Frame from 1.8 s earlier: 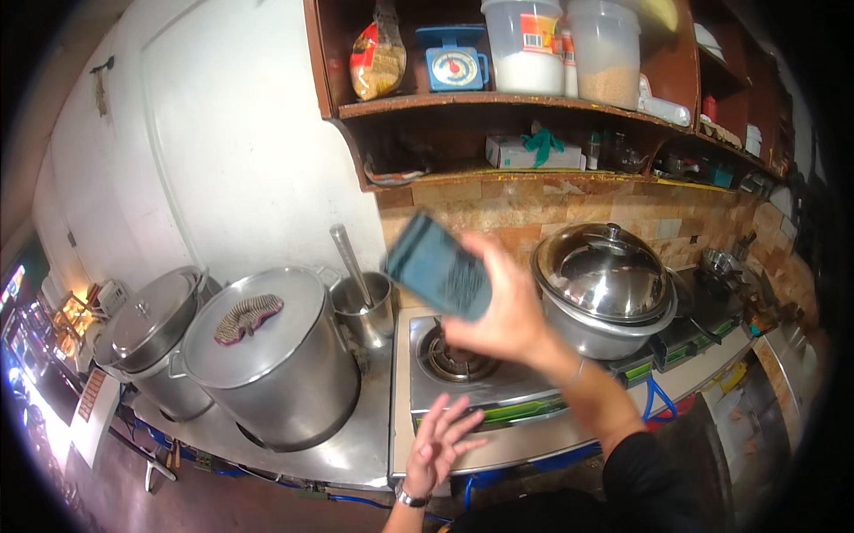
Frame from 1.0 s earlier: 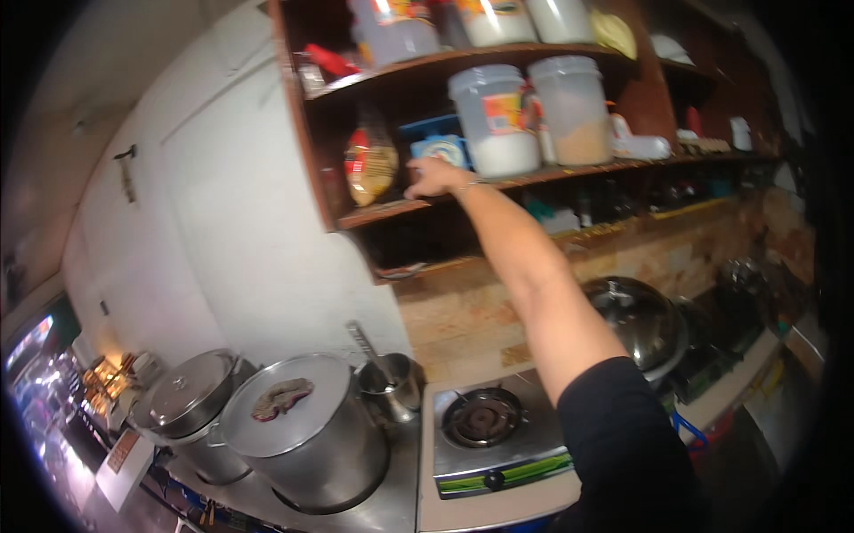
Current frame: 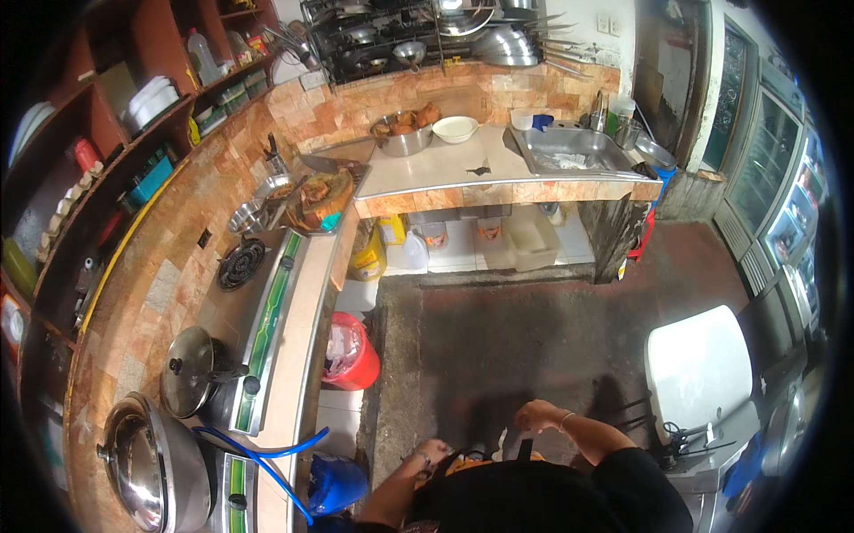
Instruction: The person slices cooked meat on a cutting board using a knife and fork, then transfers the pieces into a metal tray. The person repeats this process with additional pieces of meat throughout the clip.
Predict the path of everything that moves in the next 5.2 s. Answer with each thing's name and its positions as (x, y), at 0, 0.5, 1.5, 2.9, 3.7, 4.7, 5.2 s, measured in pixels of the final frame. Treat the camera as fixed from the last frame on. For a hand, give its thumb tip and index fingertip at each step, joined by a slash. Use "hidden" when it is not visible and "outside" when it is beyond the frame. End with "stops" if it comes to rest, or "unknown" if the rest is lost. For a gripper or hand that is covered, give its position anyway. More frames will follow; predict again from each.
black-handled carving fork: hidden hidden (295, 229) (283, 204) (293, 197) (284, 216) (289, 218)
large steel cleaver: (324, 164) (324, 164) (324, 164) (324, 164) (321, 166) (334, 184) (333, 171)
left hand: (446, 455)/(447, 450) (474, 341)/(471, 342) (447, 290)/(446, 302) (292, 173)/(277, 171) (298, 153)/(302, 159) (295, 162)/(295, 168) (302, 166)/(301, 171)
right hand: (523, 428)/(517, 424) (501, 315)/(505, 329) (402, 245)/(410, 244) (286, 171)/(280, 169) (336, 167)/(335, 165) (364, 177)/(353, 176) (354, 167)/(344, 161)

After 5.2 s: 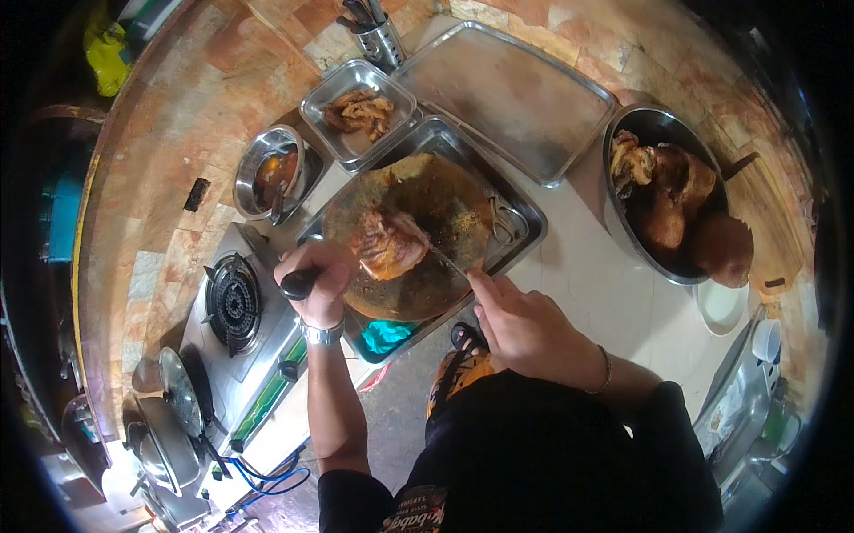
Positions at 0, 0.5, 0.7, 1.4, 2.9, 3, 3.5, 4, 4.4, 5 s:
black-handled carving fork: (318, 272) (349, 278) (340, 261) (334, 261) (359, 252) (362, 251) (334, 241) (333, 247) (322, 249) (310, 264)
large steel cleaver: (443, 256) (421, 264) (418, 257) (393, 223) (418, 229) (427, 230) (421, 216) (414, 201) (420, 219) (427, 217)
left hand: (337, 270)/(335, 271) (358, 266)/(351, 265) (345, 242)/(343, 250) (343, 239)/(345, 240) (352, 241)/(353, 242) (352, 241)/(353, 242) (316, 240)/(316, 239) (315, 247)/(315, 255) (303, 248)/(302, 252) (286, 253)/(291, 266)
right hand: (484, 320)/(477, 272) (468, 333)/(468, 307) (459, 328)/(466, 306) (431, 282)/(439, 262) (441, 271)/(446, 255) (439, 272)/(446, 258) (439, 259)/(444, 240) (435, 259)/(444, 245) (439, 260)/(451, 250) (445, 263)/(455, 247)

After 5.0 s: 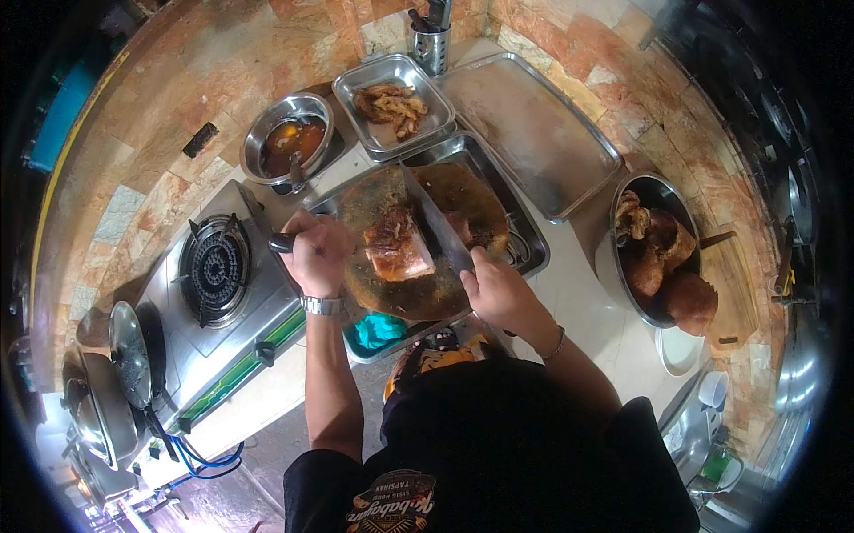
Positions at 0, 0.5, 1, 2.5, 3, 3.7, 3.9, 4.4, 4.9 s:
black-handled carving fork: (310, 244) (306, 260) (336, 274) (342, 387) (342, 367) (344, 341) (342, 340) (338, 334) (332, 331)
large steel cleaver: (439, 224) (440, 229) (435, 260) (488, 275) (497, 274) (471, 275) (469, 275) (464, 260) (470, 251)
large chunk of roast pork: (398, 245) (395, 251) (399, 250) (390, 255) stops
left hand: (316, 225)/(315, 240) (315, 242)/(314, 258) (354, 259)/(355, 266) (380, 392)/(366, 386) (377, 371)/(364, 367) (371, 341)/(359, 342) (366, 340)/(358, 341) (364, 334)/(355, 337) (357, 329)/(350, 333)
right hand: (464, 271)/(474, 258) (466, 275)/(472, 262) (474, 323)/(478, 305) (558, 326)/(536, 301) (568, 324)/(540, 302) (534, 324)/(509, 293) (542, 320)/(517, 290) (527, 304)/(500, 277) (544, 301)/(509, 270)

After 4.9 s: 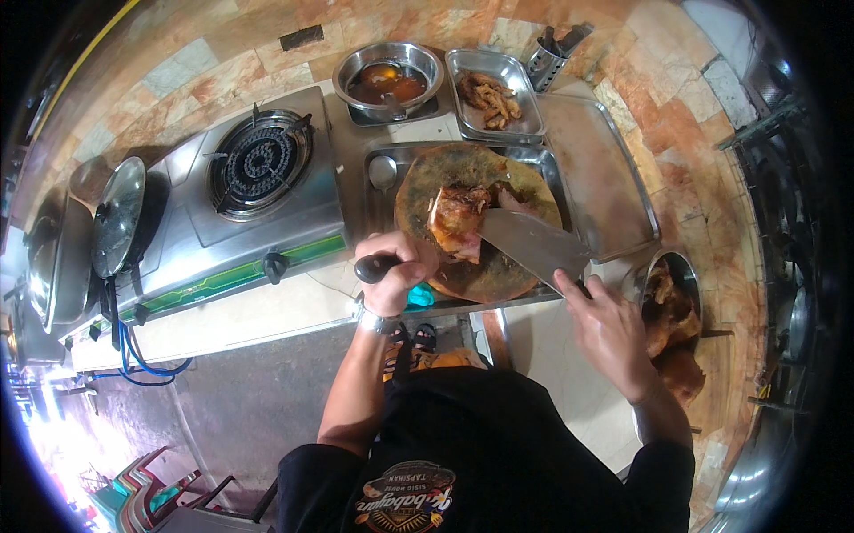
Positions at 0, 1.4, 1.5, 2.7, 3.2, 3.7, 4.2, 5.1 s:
black-handled carving fork: (387, 263) (376, 215) (382, 202) (440, 165) (397, 120) (418, 200) (427, 145) (382, 131)
large steel cleaver: (538, 245) (502, 216) (508, 220) (481, 193) (504, 200) (480, 215) (582, 217) (524, 229)
bony piece of pork: hidden hidden hidden (485, 178) (511, 167) (508, 184) (508, 184) (488, 163)
left hand: (418, 269)/(403, 273) (403, 214)/(392, 228) (410, 198)/(399, 211) (468, 121)/(455, 137) (405, 113)/(392, 129) (447, 205)/(435, 214) (439, 129)/(427, 127) (344, 101)/(342, 132)
right hand: (584, 316)/(568, 275) (567, 260)/(554, 236) (566, 268)/(550, 241) (512, 244)/(517, 237) (527, 240)/(534, 243) (511, 283)/(522, 276) (579, 284)/(585, 289) (535, 279)/(537, 282)

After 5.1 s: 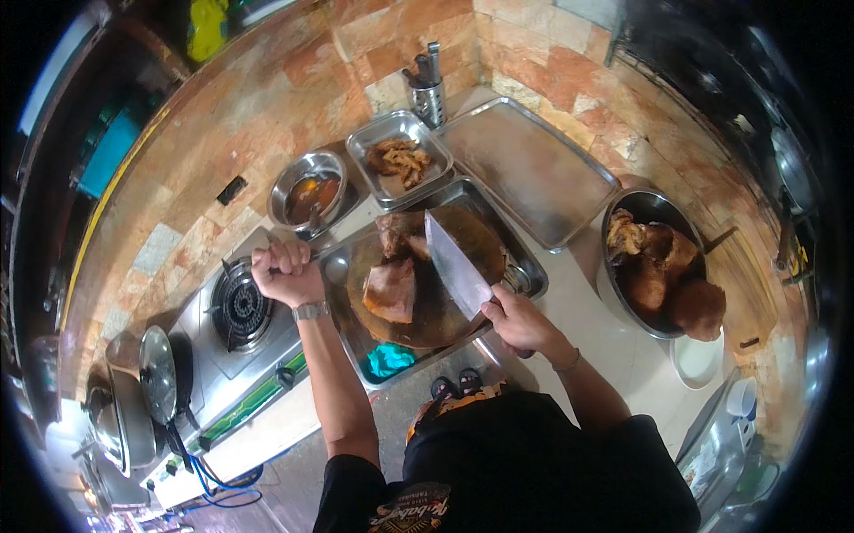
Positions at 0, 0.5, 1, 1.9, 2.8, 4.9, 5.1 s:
black-handled carving fork: (296, 257) (608, 186) (377, 245) (345, 318) (352, 304) (328, 312) (318, 319)
large steel cleaver: (458, 266) (667, 233) (639, 287) (431, 311) (426, 318) (390, 240) (421, 280)
large chunk of roast pork: (390, 289) (390, 289) (390, 289) (400, 303) (401, 306) (394, 310) (393, 308)
bony piece of pork: (392, 233) (633, 233) (620, 233) stops
long pork slice: hidden hidden hidden hidden hidden (405, 282) (441, 282)
left hand: (259, 252)/(271, 271) (619, 187)/(604, 193) (396, 268)/(370, 260) (322, 307)/(320, 323) (340, 294)/(337, 306) (316, 303)/(314, 314) (310, 308)/(309, 320)
right hand: (487, 304)/(493, 304) (671, 323)/(682, 317) (644, 359)/(641, 353) (483, 373)/(477, 333) (474, 377)/(474, 357) (434, 312)/(444, 302) (446, 314)/(453, 302)

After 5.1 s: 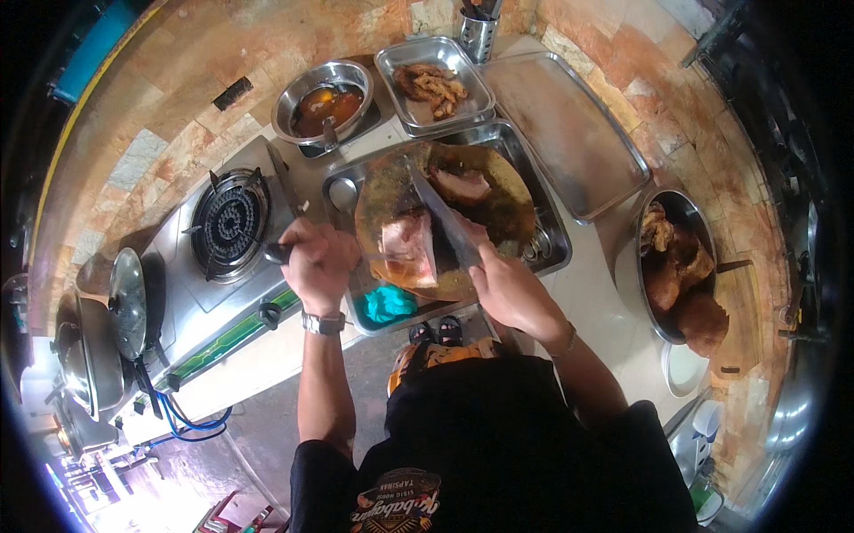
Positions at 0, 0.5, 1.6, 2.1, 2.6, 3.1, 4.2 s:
black-handled carving fork: (327, 255) (336, 260) (359, 274) (350, 244) (341, 249) (333, 261) (322, 252)
large steel cleaver: (447, 223) (432, 220) (433, 260) (414, 225) (415, 216) (425, 229) (417, 167)
left hand: (319, 240)/(315, 254) (325, 244)/(320, 258) (365, 275)/(353, 279) (368, 248)/(360, 250) (362, 253)/(351, 255) (331, 262)/(321, 269) (310, 241)/(303, 253)
right hand: (470, 267)/(478, 254) (464, 265)/(473, 253) (465, 325)/(475, 310) (441, 275)/(448, 263) (450, 273)/(463, 271) (456, 285)/(466, 273) (448, 274)/(460, 255)

